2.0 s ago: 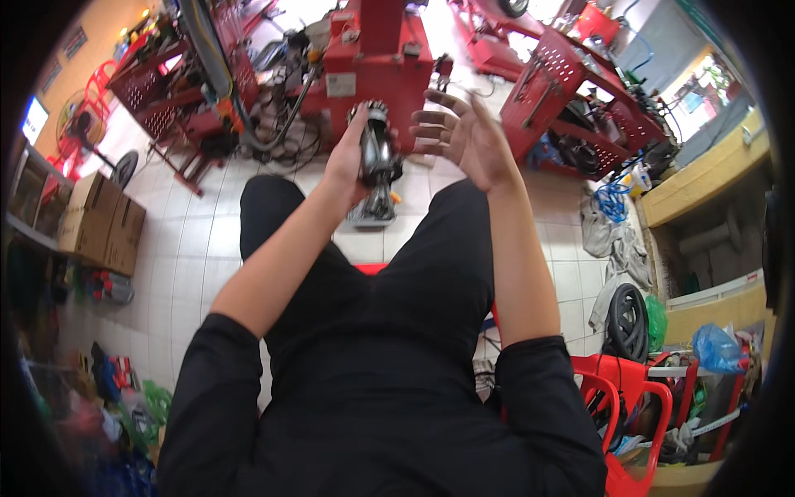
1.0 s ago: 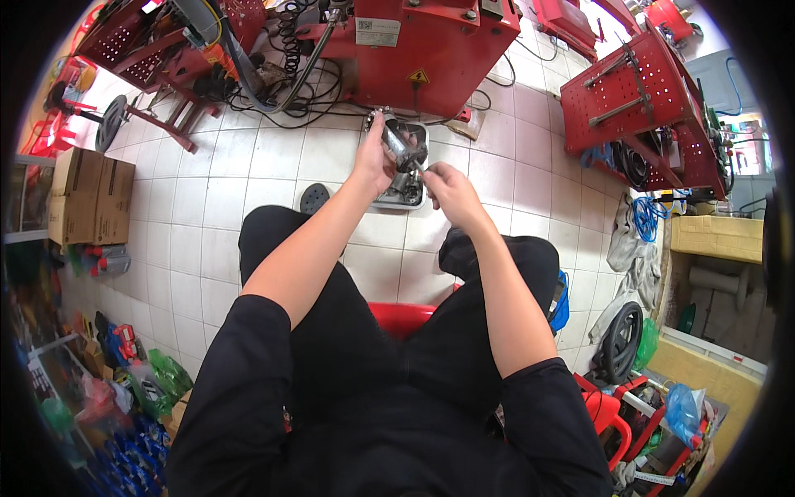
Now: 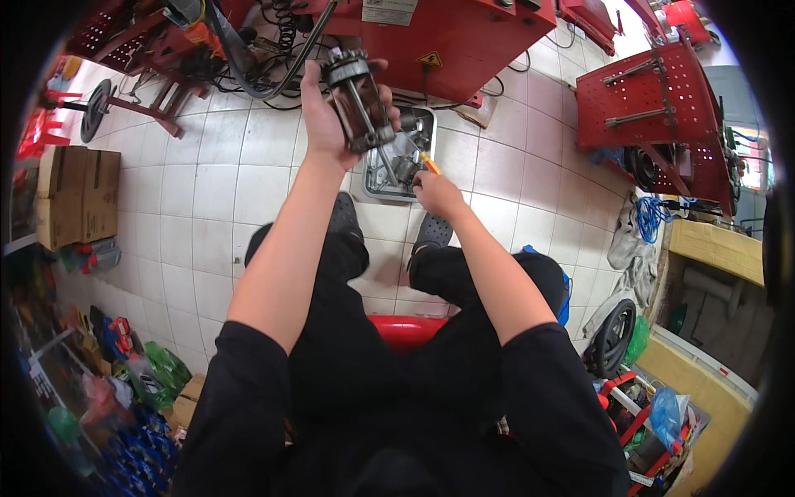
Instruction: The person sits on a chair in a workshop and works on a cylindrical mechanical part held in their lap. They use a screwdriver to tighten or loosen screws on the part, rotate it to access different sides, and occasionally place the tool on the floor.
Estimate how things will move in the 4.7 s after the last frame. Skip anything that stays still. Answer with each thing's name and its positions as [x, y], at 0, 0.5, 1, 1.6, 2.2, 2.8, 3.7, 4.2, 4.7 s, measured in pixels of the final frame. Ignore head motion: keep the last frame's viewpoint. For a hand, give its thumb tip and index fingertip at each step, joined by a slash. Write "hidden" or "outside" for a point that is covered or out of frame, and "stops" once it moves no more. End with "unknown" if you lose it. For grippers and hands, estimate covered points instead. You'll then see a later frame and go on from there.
cylindrical metal puller with sprocket end and threaded rod: [359, 106] [319, 86] [323, 82] [332, 90] [368, 98] [375, 271] [438, 436] outside outside
silver hex bolt: hidden hidden hidden hidden hidden [500, 321] outside outside outside
left hand: [300, 63]/[385, 67] [274, 57]/[339, 49] [287, 58]/[340, 49] [289, 67]/[350, 60] [307, 77]/[382, 68] [316, 228]/[405, 239] [390, 451]/[495, 425] outside/[457, 492] outside/[455, 483]
right hand: [417, 189]/[418, 185] [381, 173]/[378, 170] [374, 169]/[376, 164] [375, 183]/[376, 186] [374, 153]/[375, 162] [499, 343]/[493, 316] outside outside outside

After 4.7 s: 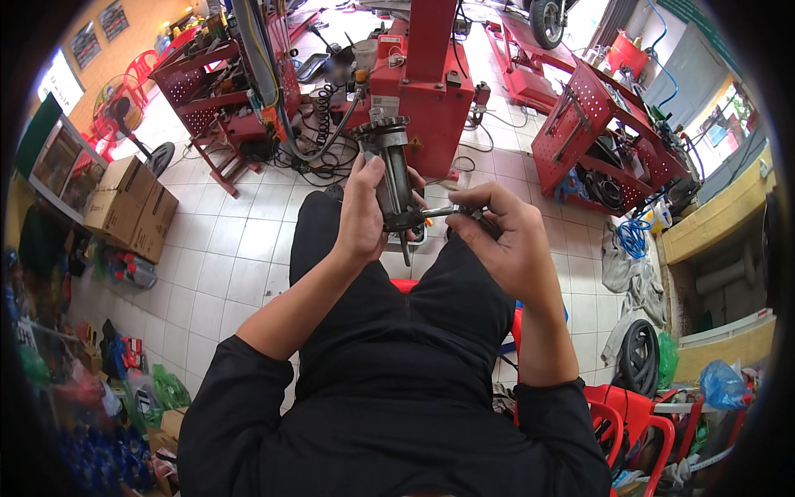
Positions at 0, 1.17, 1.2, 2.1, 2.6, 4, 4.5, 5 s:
cylindrical metal puller with sprocket end and threaded rod: [393, 176] [393, 176] [393, 177] [388, 175] [364, 185] [462, 225] [439, 232] [439, 234]
silver hex bolt: [441, 211] [438, 212] [438, 212] [438, 217] [431, 234] hidden hidden hidden
left hand: [364, 154]/[411, 172] [374, 157]/[393, 160] [375, 157]/[394, 160] [360, 154]/[402, 164] [346, 192]/[378, 154] [447, 230]/[435, 207] [452, 254]/[435, 226] [448, 263]/[441, 213]
right hand: [454, 221]/[458, 201] [454, 217]/[462, 204] [454, 217]/[462, 204] [449, 231]/[465, 219] [437, 257]/[459, 238] [477, 197]/[492, 210] [463, 209]/[481, 221] [458, 223]/[482, 237]

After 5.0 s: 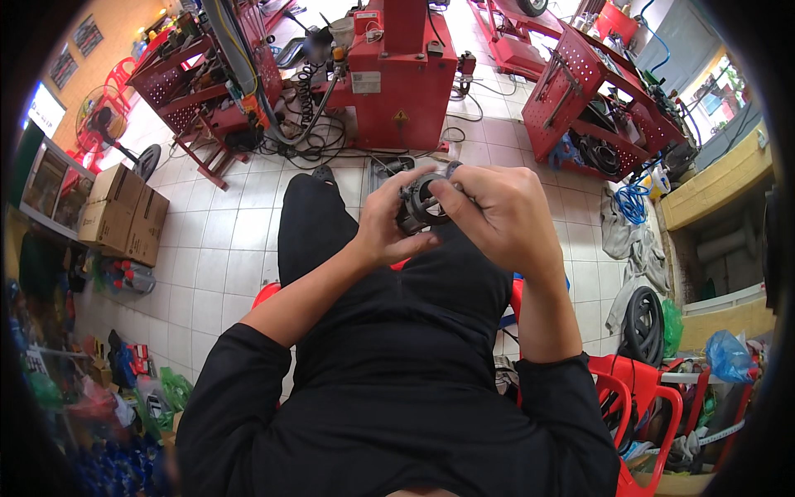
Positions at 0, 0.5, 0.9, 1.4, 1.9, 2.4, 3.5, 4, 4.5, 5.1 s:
cylindrical metal puller with sprocket end and threaded rod: [421, 206] [421, 215] [436, 224] [434, 217] [367, 157] [351, 146] [350, 148] [351, 148] [351, 152] [356, 159]
silver hex bolt: hidden hidden hidden hidden [407, 102] [384, 87] [385, 87] [387, 89] [392, 92] [408, 101]
silver hex bolt: hidden hidden hidden hidden hidden [390, 187] [388, 186] [397, 201] [390, 194] [401, 202]
left hand: [436, 236]/[424, 184] [413, 220]/[433, 184] [423, 213]/[451, 209] [417, 220]/[440, 200] [332, 131]/[385, 144] [327, 123]/[366, 128] [343, 130]/[366, 134] [345, 137]/[363, 136] [342, 132]/[361, 142] [342, 137]/[372, 149]
right hand: [437, 192]/[466, 206] [437, 193]/[462, 202] [449, 174]/[475, 188] [458, 190]/[483, 191] [419, 225]/[420, 220] [379, 196]/[378, 204] [378, 197]/[373, 197] [368, 204]/[362, 189] [374, 201]/[377, 216] [377, 218]/[376, 206]

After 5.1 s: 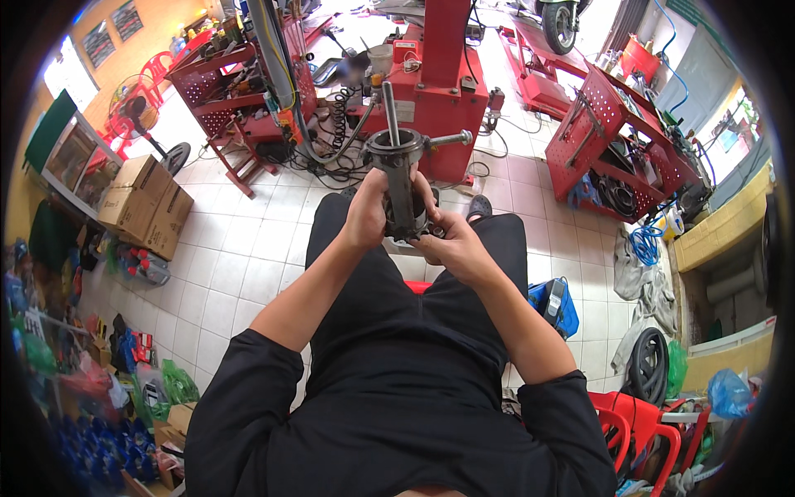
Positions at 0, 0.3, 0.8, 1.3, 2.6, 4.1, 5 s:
cylindrical metal puller with sprocket end and threaded rod: [400, 186] [415, 206] [423, 225] [423, 227] [421, 232] [424, 233] [426, 238]
silver hex bolt: [451, 139] [470, 167] [486, 204] [488, 210] [489, 221] [488, 219] [492, 226]
silver hex bolt: [434, 230] [468, 225] [546, 215] hidden [542, 233] stops
left hand: [390, 165]/[414, 179] [407, 189]/[427, 185] [417, 217]/[437, 225] [417, 227]/[435, 225] [422, 236]/[439, 222] [422, 236]/[436, 221] [424, 247]/[425, 229]
right hand: [411, 242]/[410, 231] [445, 217]/[438, 202] [506, 201]/[495, 191] [498, 214]/[494, 200] [502, 239]/[500, 220] [502, 225]/[501, 213] [506, 235]/[501, 222]

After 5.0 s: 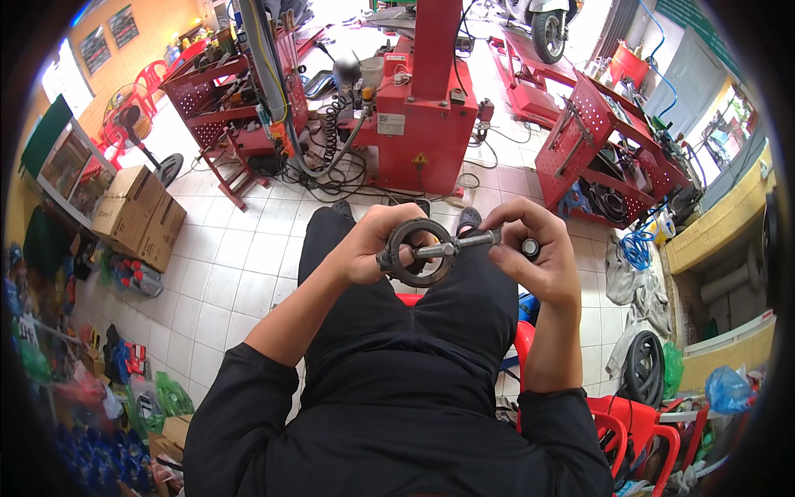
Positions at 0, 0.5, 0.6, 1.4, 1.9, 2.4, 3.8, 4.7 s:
cylindrical metal puller with sprocket end and threaded rod: [416, 252] [412, 271] [414, 276] [413, 245] [421, 237] [425, 232] stops
silver hex bolt: [479, 240] [478, 258] [480, 263] [474, 220] [479, 206] [478, 194] stops
silver hex bolt: [529, 247] [534, 260] [532, 261] [530, 241] [529, 230] [524, 219] [526, 214] hidden
left hand: [414, 261]/[415, 243] [410, 277]/[412, 252] [411, 283]/[424, 255] [403, 235]/[438, 235] [412, 210]/[428, 234] [414, 200]/[435, 226] [421, 204]/[435, 227] [415, 205]/[443, 228]
right hand: [493, 248]/[489, 235] [495, 267]/[490, 245] [495, 273]/[490, 248] [493, 236]/[492, 219] [495, 211]/[495, 198] [492, 203]/[492, 191] [497, 196]/[491, 191] [491, 211]/[489, 198]

